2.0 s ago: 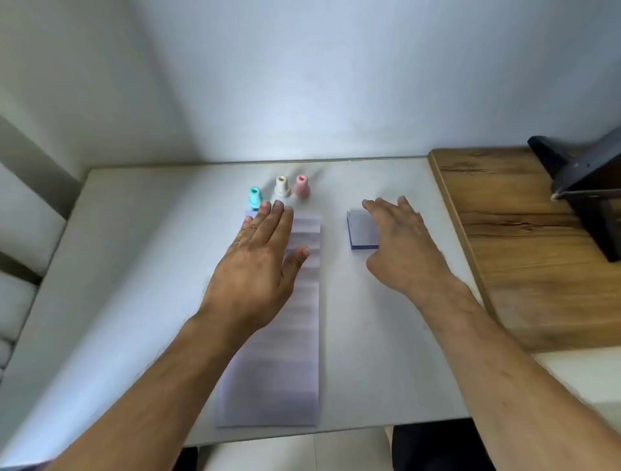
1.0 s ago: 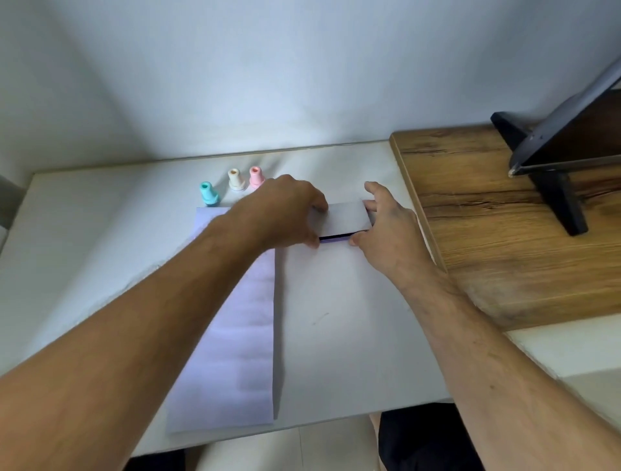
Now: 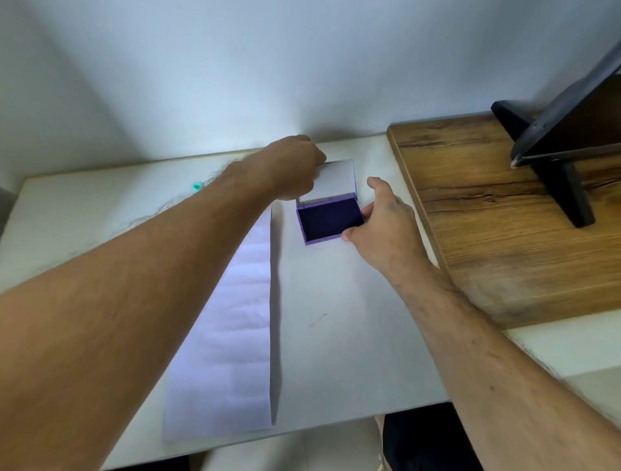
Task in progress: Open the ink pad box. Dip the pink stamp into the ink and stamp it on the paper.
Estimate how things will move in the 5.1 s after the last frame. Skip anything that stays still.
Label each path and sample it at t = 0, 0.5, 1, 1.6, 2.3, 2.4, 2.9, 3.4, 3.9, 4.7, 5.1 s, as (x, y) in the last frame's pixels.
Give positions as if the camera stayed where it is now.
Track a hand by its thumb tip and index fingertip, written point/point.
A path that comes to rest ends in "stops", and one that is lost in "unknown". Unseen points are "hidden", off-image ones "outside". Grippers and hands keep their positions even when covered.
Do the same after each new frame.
pink stamp: (247, 174) (247, 174) (247, 174) (247, 174) (243, 176) (224, 184) (240, 216) (248, 211) (220, 221) (187, 217) (208, 220)
pink stamp cap: (244, 187) (244, 187) (244, 187) (244, 187) (236, 187) (214, 195) (216, 216) (231, 209) (193, 221) (153, 257) (147, 254)
left hand: (307, 168)/(309, 176) (310, 185)/(318, 169) (299, 193)/(309, 181) (195, 216)/(210, 193) (189, 241)/(191, 210) (204, 243)/(193, 201) (222, 227)/(218, 196) (238, 220)/(236, 195) (204, 233)/(199, 213) (156, 256)/(164, 241) (151, 245)/(158, 208)
right hand: (349, 232)/(371, 177) (303, 263)/(350, 185) (308, 257)/(356, 187) (279, 219)/(280, 186) (239, 177)/(238, 159) (223, 182)/(224, 178) (239, 198)/(238, 224) (253, 199)/(245, 216) (224, 223)/(219, 214) (195, 235)/(182, 210) (220, 217)/(209, 214)

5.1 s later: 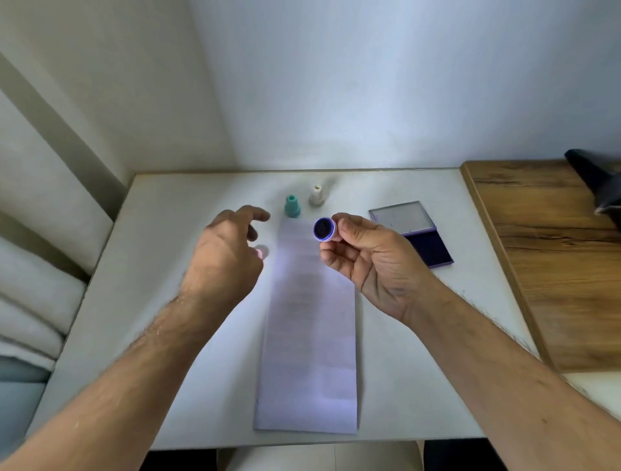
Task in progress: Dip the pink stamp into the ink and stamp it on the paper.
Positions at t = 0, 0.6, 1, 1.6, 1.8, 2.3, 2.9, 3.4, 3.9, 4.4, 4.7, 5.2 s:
pink stamp: (326, 230) (401, 241) (405, 253) (402, 254) (402, 254) (390, 237) (344, 199) (314, 230) (316, 235) (297, 237) (288, 242) (283, 247)
long lavender paper sheet: (310, 319) (310, 319) (310, 319) (310, 319) (310, 319) (310, 319) (319, 325) (353, 335) (343, 334) stops
left hand: (254, 245)/(264, 214) (315, 242)/(334, 220) (313, 239)/(329, 217) (307, 240)/(313, 213) (308, 240)/(309, 214) (321, 260)/(307, 221) (338, 269)/(319, 221) (323, 272)/(299, 254) (308, 269)/(288, 244) (309, 268)/(285, 242) (304, 267)/(287, 242) (301, 265)/(289, 245)
right hand: (334, 229)/(329, 225) (404, 229)/(399, 216) (409, 243)/(402, 234) (406, 248)/(403, 247) (406, 250)/(402, 246) (388, 234)/(393, 222) (348, 205)/(337, 198) (325, 225)/(321, 219) (330, 234)/(323, 230) (306, 227)/(313, 216) (295, 231)/(302, 218) (292, 237)/(291, 230)

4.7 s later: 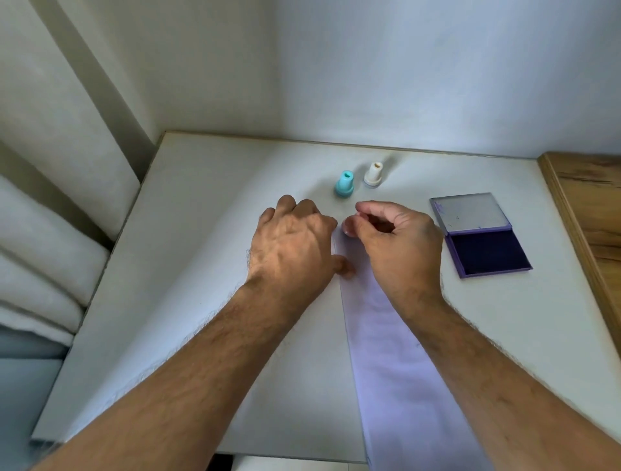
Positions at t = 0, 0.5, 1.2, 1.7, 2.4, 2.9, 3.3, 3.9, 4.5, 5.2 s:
pink stamp: (349, 226) (341, 231) (341, 230) (345, 227) (380, 225) (368, 215) (375, 204) (363, 199) (370, 196) (370, 200)
pink stamp cap: hidden hidden hidden hidden hidden (311, 234) hidden hidden (363, 190) (370, 193)
left hand: (359, 256)/(337, 226) (355, 254)/(339, 229) (352, 259)/(339, 229) (352, 258)/(337, 223) (312, 230)/(306, 195) (307, 230)/(300, 215) (324, 214)/(318, 207) (347, 176)/(347, 178) (357, 181)/(364, 183) (357, 196)/(360, 191)
right hand: (353, 214)/(361, 200) (348, 221)/(345, 213) (354, 234)/(351, 232) (346, 222)/(347, 211) (390, 232)/(394, 219) (373, 224)/(376, 214) (379, 216)/(380, 202) (370, 210)/(367, 190) (378, 202)/(380, 179) (381, 202)/(382, 188)

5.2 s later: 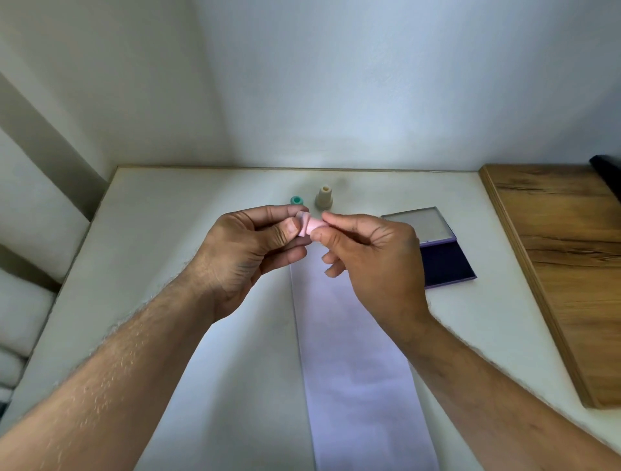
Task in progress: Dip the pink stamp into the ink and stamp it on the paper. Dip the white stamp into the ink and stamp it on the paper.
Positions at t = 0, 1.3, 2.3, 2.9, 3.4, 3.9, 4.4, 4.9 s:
pink stamp: (314, 225) (351, 203) hidden hidden (355, 207) stops
white stamp: (324, 196) (324, 196) (324, 193) (319, 206) (345, 232) (334, 228) (332, 215) (329, 215)
white stamp cap: (323, 205) (323, 205) hidden (305, 203) (330, 227) (320, 225) (303, 211) (284, 233)
left hand: (297, 225)/(305, 217) (291, 213)/(293, 190) (287, 209)/(289, 188) (317, 220)/(312, 187) (337, 243)/(342, 215) (326, 236)/(326, 209) (310, 226)/(306, 202) (278, 254)/(278, 222)
right hand: (320, 228)/(322, 214) (350, 201)/(352, 181) (333, 187)/(321, 173) (327, 190)/(321, 209) (349, 221)/(349, 240) (339, 228)/(333, 229) (337, 224)/(337, 210) (329, 229)/(324, 210)

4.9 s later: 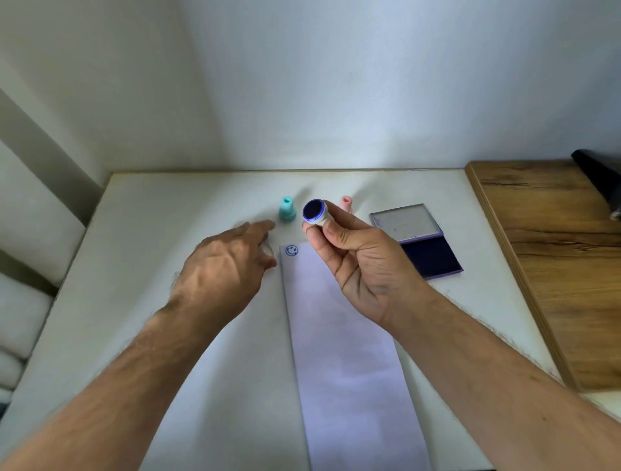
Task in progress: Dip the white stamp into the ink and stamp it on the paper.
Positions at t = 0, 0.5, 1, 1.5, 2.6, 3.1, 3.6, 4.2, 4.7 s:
white stamp: (316, 213) (318, 219) (348, 221) (419, 250) (411, 260) (371, 238) (315, 232) (308, 243) (307, 246)
white stamp cap: (275, 233) (261, 251) hidden hidden hidden hidden hidden hidden hidden
left hand: (269, 253)/(270, 222) (264, 254)/(267, 237) (264, 240)/(265, 212) (310, 234)/(318, 201) (264, 242)/(292, 203) (290, 241)/(280, 208) (296, 264)/(282, 231) (290, 265)/(282, 232) (289, 265)/(281, 240)
right hand: (317, 226)/(311, 208) (319, 236)/(310, 208) (354, 227)/(358, 216) (421, 241)/(424, 229) (422, 254)/(411, 245) (378, 228)/(376, 218) (326, 223)/(319, 223) (306, 235)/(313, 221) (303, 241)/(308, 225)

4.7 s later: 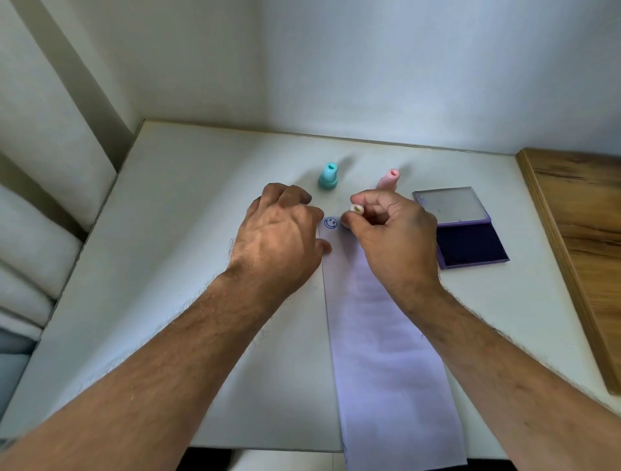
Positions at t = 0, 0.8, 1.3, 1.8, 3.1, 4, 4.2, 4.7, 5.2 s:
white stamp: (352, 215) (348, 219) (347, 220) (349, 218) (363, 187) (361, 184) (359, 187) (360, 172) (368, 173)
white stamp cap: hidden hidden hidden hidden (324, 168) (344, 182) (343, 185) (346, 169) (358, 174)
left hand: (329, 233)/(321, 207) (330, 233)/(322, 210) (330, 234)/(324, 211) (330, 233)/(321, 211) (333, 174)/(331, 164) (337, 190)/(347, 170) (337, 192)/(347, 173) (340, 173)/(348, 155) (323, 176)/(320, 161)
right hand: (347, 209)/(354, 194) (349, 212)/(351, 222) (355, 212)/(352, 220) (354, 212)/(348, 207) (368, 200)/(364, 184) (365, 193)/(367, 168) (365, 196)/(363, 172) (367, 177)/(365, 164) (378, 167)/(380, 155)

